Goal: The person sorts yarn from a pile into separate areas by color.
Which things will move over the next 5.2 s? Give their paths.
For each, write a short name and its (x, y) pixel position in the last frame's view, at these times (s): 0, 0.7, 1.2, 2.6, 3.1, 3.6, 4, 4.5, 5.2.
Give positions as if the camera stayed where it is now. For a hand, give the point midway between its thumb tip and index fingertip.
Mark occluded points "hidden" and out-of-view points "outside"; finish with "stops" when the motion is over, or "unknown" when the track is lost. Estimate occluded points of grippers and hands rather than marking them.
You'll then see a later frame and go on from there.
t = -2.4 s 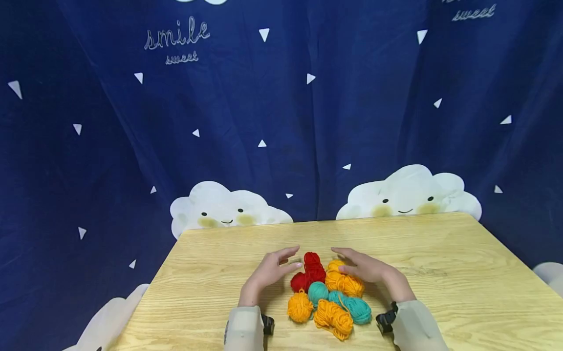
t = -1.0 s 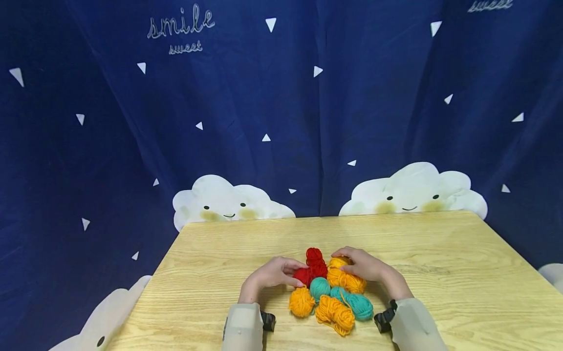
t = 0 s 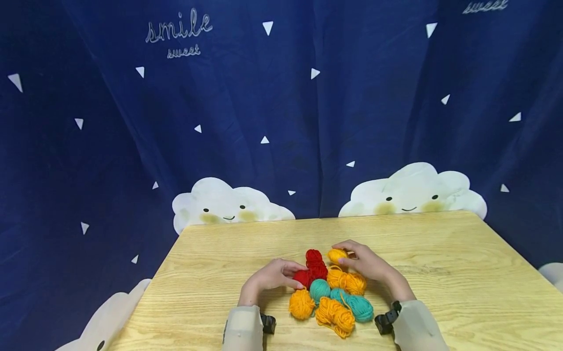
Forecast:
small yellow-orange yarn ball: (338, 255) (339, 250) (344, 249) (368, 246) (378, 246) (391, 246) (400, 247) (410, 248) (420, 250)
right hand: (337, 253) (339, 248) (344, 247) (368, 243) (379, 243) (391, 242) (399, 243) (410, 245) (420, 246)

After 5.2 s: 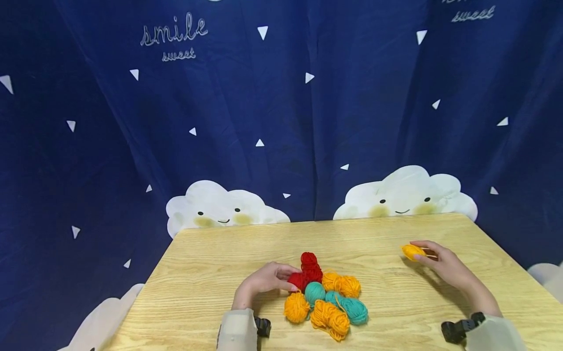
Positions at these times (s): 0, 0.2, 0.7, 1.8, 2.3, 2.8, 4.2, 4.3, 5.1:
small red yarn ball: (296, 281) (296, 281) (296, 281) (296, 281) (296, 281) (293, 270) (284, 257) (282, 257) (273, 257)
left hand: (302, 280) (302, 280) (302, 280) (302, 280) (300, 281) (295, 268) (284, 255) (283, 255) (273, 255)

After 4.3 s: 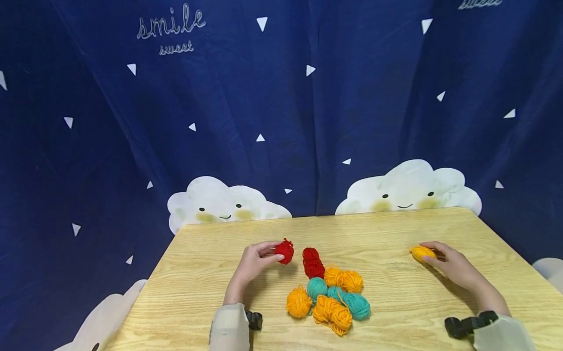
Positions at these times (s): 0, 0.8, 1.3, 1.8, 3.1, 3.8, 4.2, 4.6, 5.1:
small red yarn ball: (284, 253) (274, 253) (269, 253) (260, 254) (238, 256) (237, 261) (238, 264) stops
left hand: (284, 250) (274, 251) (268, 251) (261, 252) (240, 254) (239, 259) (239, 262) stops

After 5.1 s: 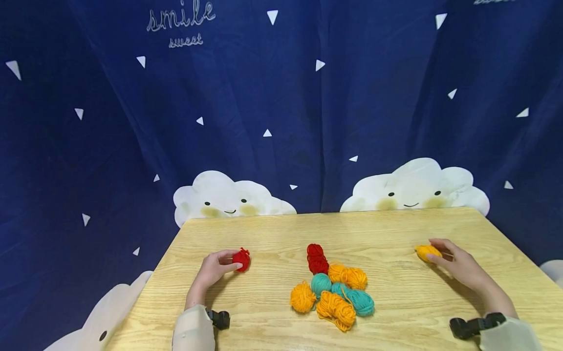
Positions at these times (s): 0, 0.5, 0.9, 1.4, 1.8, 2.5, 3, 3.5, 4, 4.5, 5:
right hand: (429, 246) (433, 238) (420, 241) (401, 243) (383, 248) (367, 256) (357, 263) (349, 275) (350, 274) (352, 269) (351, 263)

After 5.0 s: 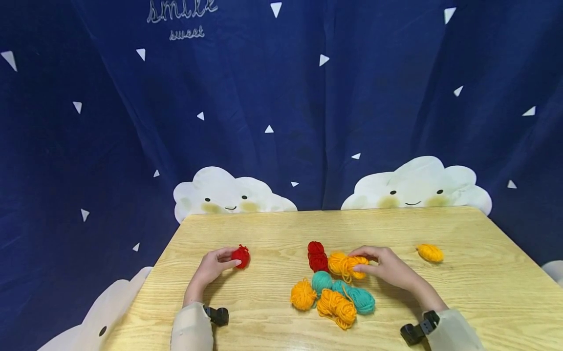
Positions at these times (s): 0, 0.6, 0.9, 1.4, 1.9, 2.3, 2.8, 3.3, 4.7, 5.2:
orange yarn skein: (348, 265) (349, 264) (353, 264) (361, 262) (371, 260) (378, 258) (389, 258) (401, 258) (424, 260) (426, 260)
right hand: (352, 262) (353, 261) (356, 260) (365, 258) (375, 256) (383, 255) (394, 254) (407, 255) (430, 257) (431, 259)

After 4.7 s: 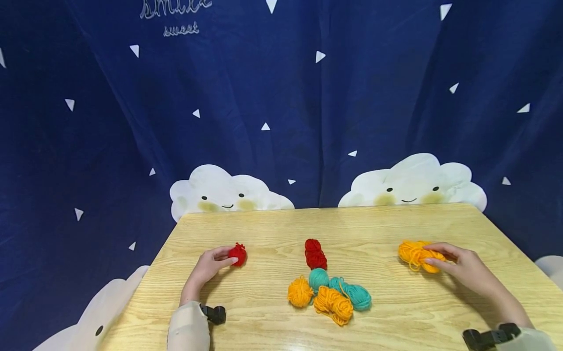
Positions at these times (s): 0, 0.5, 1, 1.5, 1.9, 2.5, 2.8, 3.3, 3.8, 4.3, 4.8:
left hand: (238, 253) (239, 253) (239, 253) (240, 250) (238, 243) (248, 240) (257, 239) (267, 239) (280, 239) (292, 240) (305, 242)

